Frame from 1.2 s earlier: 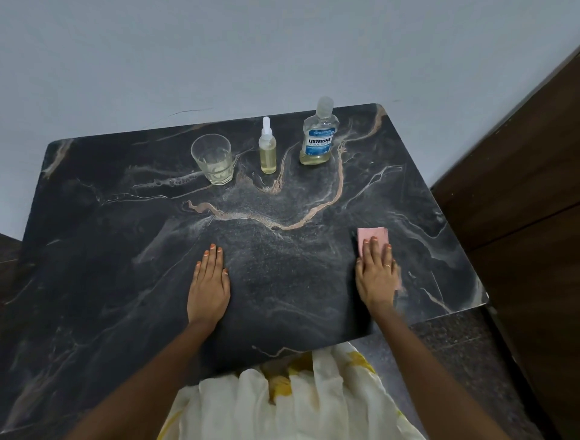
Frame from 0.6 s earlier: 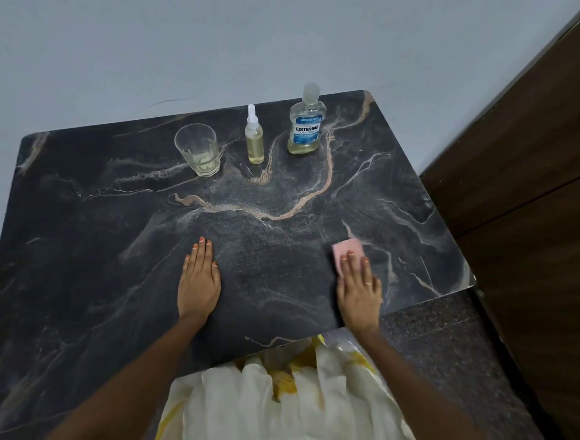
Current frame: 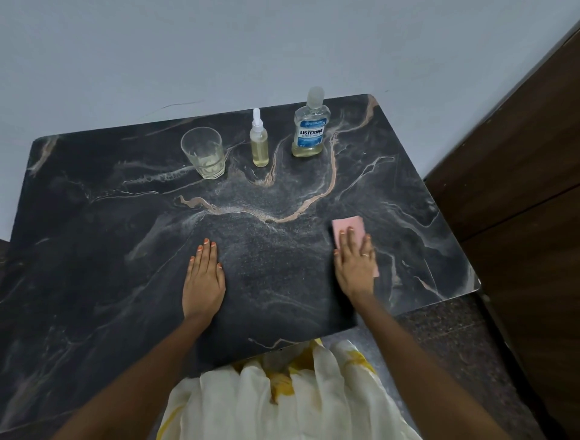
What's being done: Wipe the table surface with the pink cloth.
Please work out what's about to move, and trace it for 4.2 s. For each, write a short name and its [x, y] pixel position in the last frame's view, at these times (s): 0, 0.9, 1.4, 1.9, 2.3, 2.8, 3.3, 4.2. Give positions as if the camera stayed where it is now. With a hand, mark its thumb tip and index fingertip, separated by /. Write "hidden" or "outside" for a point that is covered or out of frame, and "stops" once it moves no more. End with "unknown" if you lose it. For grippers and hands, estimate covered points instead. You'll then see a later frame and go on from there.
pink cloth: [353, 244] [382, 225] [279, 249] [324, 236] [272, 259] [257, 265] [220, 239] [160, 176]
left hand: [218, 266]/[210, 244] [217, 264]/[209, 243] [217, 264]/[210, 242] [218, 264]/[210, 243] [217, 264]/[209, 242] [246, 270]/[240, 259] [206, 244]/[202, 233] [143, 180]/[143, 176]
right hand: [337, 252]/[345, 230] [365, 227]/[376, 210] [274, 267]/[267, 246] [310, 253]/[314, 231] [257, 273]/[264, 250] [266, 267]/[262, 248] [235, 232]/[231, 223] [176, 174]/[174, 167]

